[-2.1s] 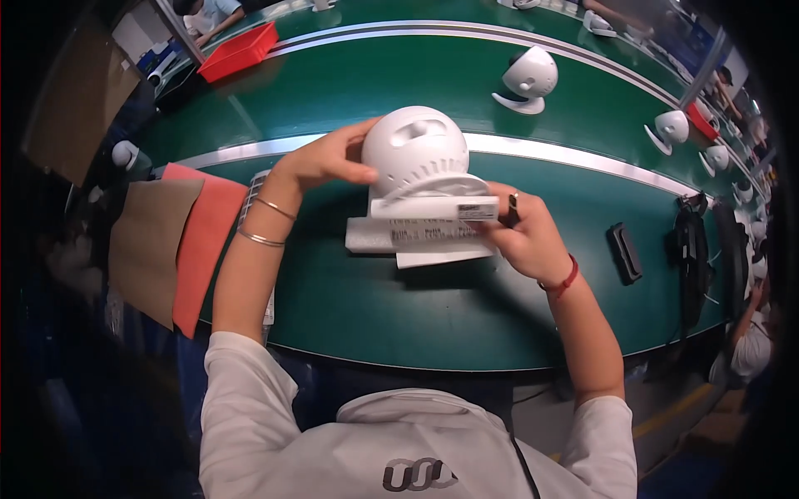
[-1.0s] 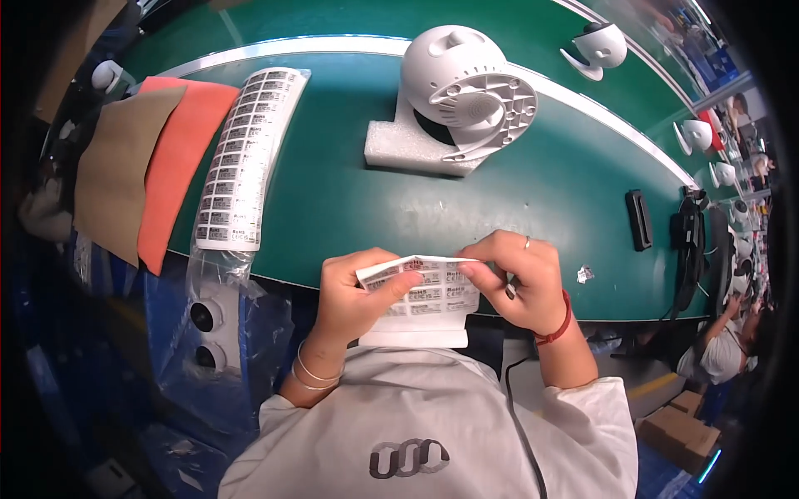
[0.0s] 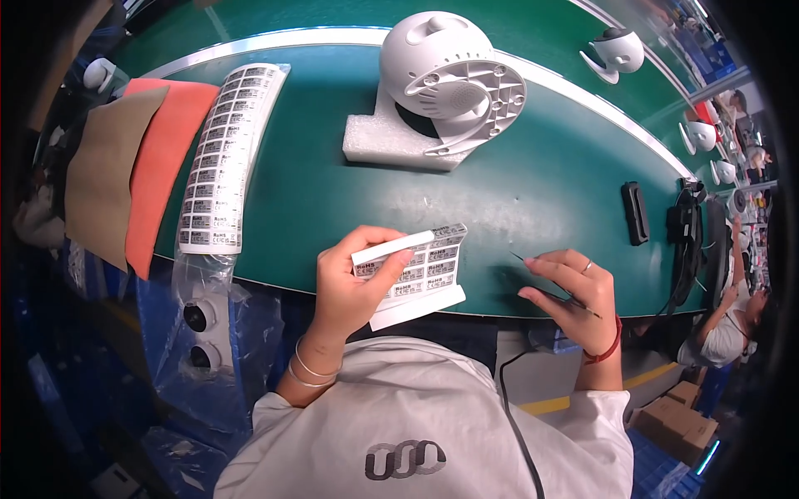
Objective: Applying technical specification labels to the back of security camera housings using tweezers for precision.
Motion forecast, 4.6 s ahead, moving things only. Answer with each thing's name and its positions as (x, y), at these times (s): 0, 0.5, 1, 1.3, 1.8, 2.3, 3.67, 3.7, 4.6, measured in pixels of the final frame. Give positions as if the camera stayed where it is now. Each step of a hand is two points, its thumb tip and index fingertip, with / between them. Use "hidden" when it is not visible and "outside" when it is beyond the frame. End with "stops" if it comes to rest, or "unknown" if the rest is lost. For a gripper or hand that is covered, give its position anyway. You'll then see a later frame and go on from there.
white camera housing: (446, 79) (446, 79) (446, 79) (446, 79) (446, 79) (446, 79) (543, 2) (532, 0) (579, 26)
small sheet of labels: (416, 274) (417, 284) (419, 282) (419, 287) (415, 284) (416, 283) (425, 290) (422, 287) (458, 289)
black tweezers: (556, 286) (535, 284) (558, 238) (532, 213) (527, 188) (545, 153) hidden hidden hidden
small printed label: (449, 231) (453, 243) (474, 205) (475, 154) (463, 145) (468, 150) hidden hidden hidden
left hand: (407, 254)/(399, 241) (409, 263)/(403, 248) (408, 267)/(407, 251) (408, 271)/(405, 251) (407, 273)/(404, 253) (406, 274)/(403, 253) (436, 272)/(432, 250) (436, 269)/(430, 248) (216, 297)/(189, 321)
right hand: (525, 289)/(533, 262) (503, 280)/(507, 267) (526, 234)/(524, 220) (527, 207)/(512, 184) (522, 183)/(505, 162) (513, 164)/(510, 144) (510, 23)/(511, 17) (503, 26)/(506, 16) (490, 270)/(488, 255)

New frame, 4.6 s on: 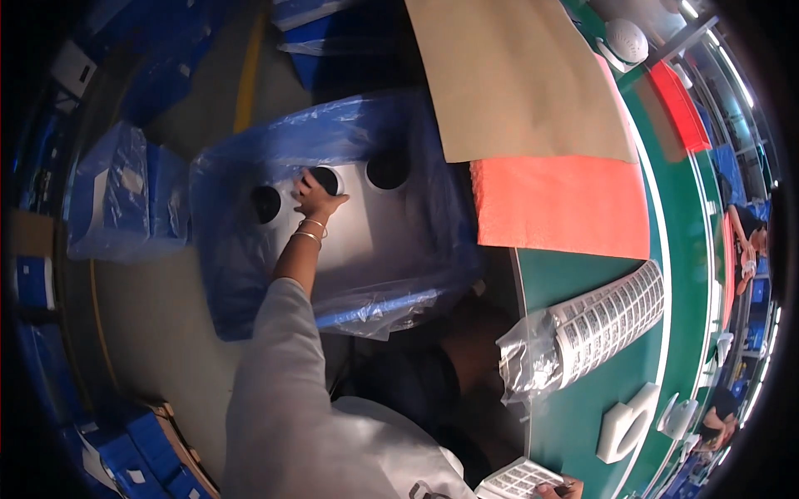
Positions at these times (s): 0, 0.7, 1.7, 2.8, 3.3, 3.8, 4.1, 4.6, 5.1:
white camera housing: (323, 183) (518, 475) (640, 404) (675, 431) (679, 393) (674, 427) stops
white camera housing: (266, 205) (266, 205) (266, 205) (266, 205) (266, 205) (269, 202) (273, 206) (296, 223) outside
small sheet of labels: (518, 482) (536, 486) (544, 492) (564, 482) stops
black tweezers: hidden hidden (567, 481) (668, 468) hidden hidden hidden hidden outside
left hand: (346, 197)/(302, 167) (390, 469)/(503, 308) (666, 419)/(662, 368) (552, 466)/(570, 456) (465, 432)/(466, 437) (284, 221)/(268, 185) (276, 228)/(265, 181) (257, 234)/(289, 175) outside
right hand: (537, 490)/(545, 484) (550, 490)/(552, 484) (553, 490)/(547, 477) (661, 461)/(668, 462) (663, 396)/(664, 395) (634, 445)/(637, 447) (617, 480)/(614, 488) (641, 466)/(646, 465) outside

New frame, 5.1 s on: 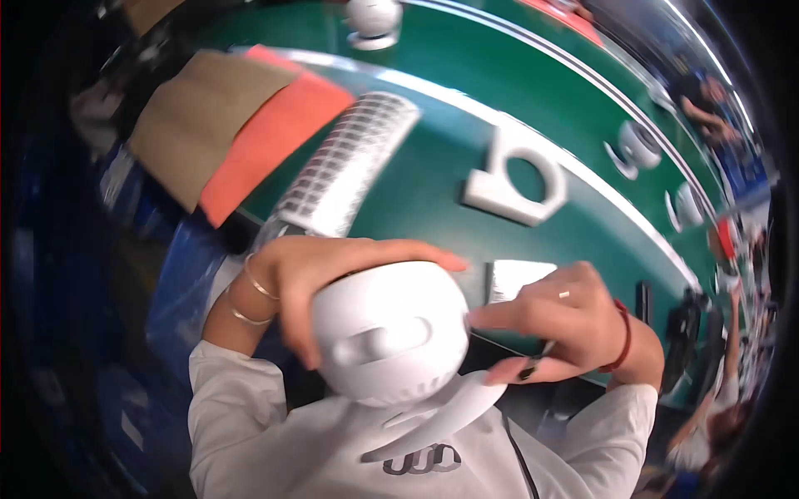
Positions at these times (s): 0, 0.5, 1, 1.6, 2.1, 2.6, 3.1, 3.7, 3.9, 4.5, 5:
white camera housing: (637, 147) (637, 147) (644, 160) (661, 178) (686, 215) (639, 150) (675, 198) stops
white camera housing: (393, 343) (560, 175) (537, 161) stops
small sheet of labels: (514, 279) (514, 279) (514, 279) (514, 279) (514, 279) (514, 279) (512, 281) (495, 320) (496, 329) (492, 338) (500, 338)
black tweezers: (534, 361) hidden hidden hidden (700, 290) (631, 270) (576, 256) (560, 303) (552, 323) (546, 328) (556, 329)
small printed label: hidden hidden hidden hidden hidden hidden hidden hidden hidden (478, 293) (491, 263)
left hand: (313, 372)/(458, 265) (521, 140)/(525, 92) (429, 265)/(431, 230) (420, 263)/(426, 251) (417, 253)/(424, 245) (436, 258)/(442, 249) (484, 278)/(475, 247) (491, 301)/(486, 293) (494, 306)/(484, 304) (482, 301)/(478, 300) (496, 318)/(491, 253)
right hand: (498, 367)/(490, 313) (568, 239)/(574, 224) (617, 171)/(618, 162) (675, 206)/(678, 202) (681, 264)/(689, 262) (622, 172)/(623, 170) (562, 257)/(567, 243) (514, 314)/(521, 288) (510, 317)/(521, 297) (518, 317)/(521, 315) (527, 322)/(538, 311)

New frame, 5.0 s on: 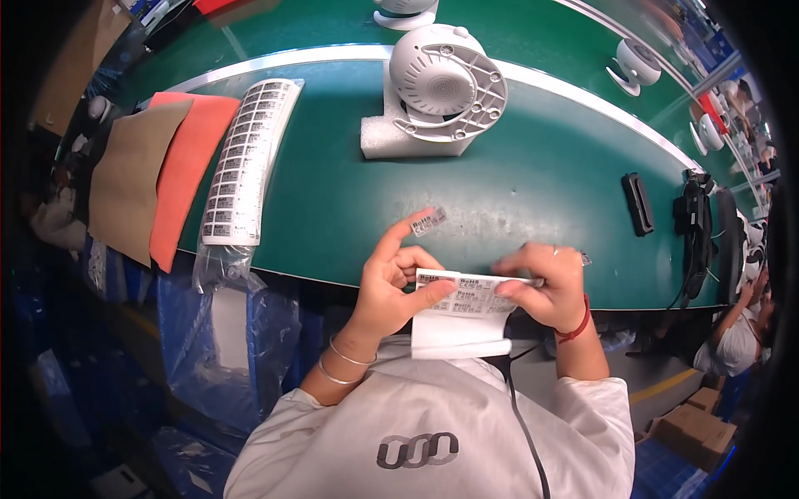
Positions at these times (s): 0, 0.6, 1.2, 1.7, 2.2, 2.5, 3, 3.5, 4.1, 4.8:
white camera housing: (444, 81) (444, 81) (444, 81) (444, 81) (444, 81) (444, 81) (444, 81) (444, 81) outside outside
white camera housing: (406, 10) (406, 10) (406, 10) (406, 10) (406, 10) (406, 10) (406, 10) (406, 10) (406, 10) (587, 28)
small sheet of labels: (462, 312) (411, 349) (417, 353) (453, 342) (431, 344) (429, 346) (428, 343) (422, 334) (410, 315) (422, 285)
black tweezers: (534, 282) (551, 221) (514, 286) (525, 248) (486, 193) (481, 190) (504, 166) (553, 186) hidden hidden
small printed label: (428, 221) (439, 223) (446, 223) (456, 182) (437, 137) (434, 140) (436, 144) hidden hidden hidden
left hand: (453, 286)/(425, 209) (400, 310)/(433, 225) (411, 310)/(442, 230) (440, 326)/(445, 241) (419, 327)/(447, 261) (416, 329)/(447, 267) (416, 328)/(447, 267) (406, 316)/(429, 258) (393, 298)/(403, 250) (395, 272)/(392, 257)
right hand: (492, 283)/(504, 265) (531, 213)/(538, 216) (496, 273)/(500, 262) (502, 238)/(501, 220) (472, 177)/(468, 161) (468, 179)/(464, 161) (470, 162)/(478, 152) (512, 150)/(507, 143) (458, 21)/(459, 20) (569, 62)/(576, 62)

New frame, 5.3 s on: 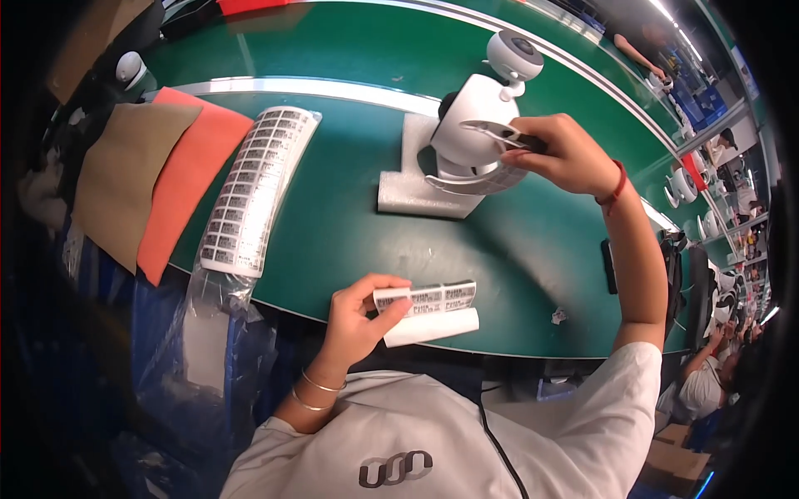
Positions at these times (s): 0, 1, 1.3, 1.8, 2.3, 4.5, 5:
white camera housing: (477, 135) (470, 148) (470, 148) (470, 148) (470, 148) (496, 145) (546, 76)
small sheet of labels: (428, 312) (429, 321) (430, 313) (443, 316) (423, 323) (428, 322) (407, 308)
black tweezers: (514, 140) (536, 290) (543, 324) (513, 340) (501, 296) (522, 148) (505, 211)
small printed label: hidden hidden (426, 293) (441, 304) (455, 241) hidden hidden
left hand: (406, 303)/(404, 285) (426, 308)/(426, 298) (426, 302)/(427, 279) (435, 312)/(426, 271) (415, 311)/(402, 261) (431, 311)/(427, 275) (432, 292)/(416, 257)
right hand: (511, 160)/(513, 148) (532, 275)/(519, 278) (517, 330)/(528, 307) (484, 342)/(493, 327) (483, 290)/(491, 278) (503, 166)/(529, 153) (520, 100)/(521, 89)

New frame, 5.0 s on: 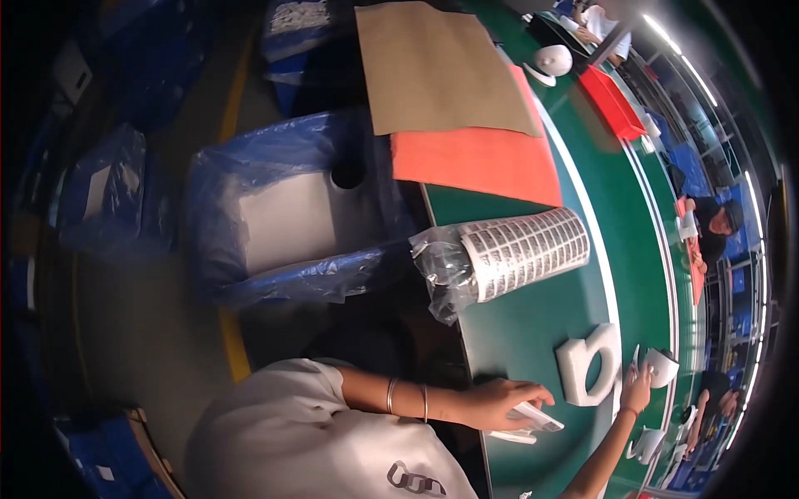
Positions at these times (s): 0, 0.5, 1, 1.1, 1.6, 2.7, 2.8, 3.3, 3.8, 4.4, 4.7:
white camera housing: (657, 368) (650, 413) stops
white camera housing: (348, 175) (348, 175) (340, 179) (333, 180) (344, 262) (617, 378) stops
small sheet of labels: (524, 422) (502, 427) (524, 431) (530, 434) (541, 424) (530, 416) (523, 419) (498, 417) (506, 404) (499, 410) (486, 408)
black tweezers: (588, 423) (548, 437) hidden hidden hidden (577, 445) (558, 448) (535, 454) (539, 479) (548, 475) (572, 459)
small printed label: hidden hidden hidden hidden hidden hidden hidden hidden (543, 417) (536, 424) (581, 417)
left hand: (527, 423)/(549, 401) (394, 238)/(390, 221) (355, 196)/(340, 165) (342, 192)/(323, 162) (306, 209)/(342, 188) (516, 418)/(547, 404) (513, 420)/(544, 412) (518, 414)/(524, 405) (521, 402)/(533, 391) (515, 409)/(537, 388) (506, 402)/(535, 377)
right hand: (637, 370)/(644, 365) (522, 439)/(536, 428) (535, 446)/(541, 447) (540, 440)/(541, 445) (562, 429)/(593, 418) (574, 430)/(595, 423) (545, 441)/(569, 428) (530, 444)/(533, 443) (532, 467)/(543, 464) (539, 462)/(559, 454) (567, 453)/(576, 447)

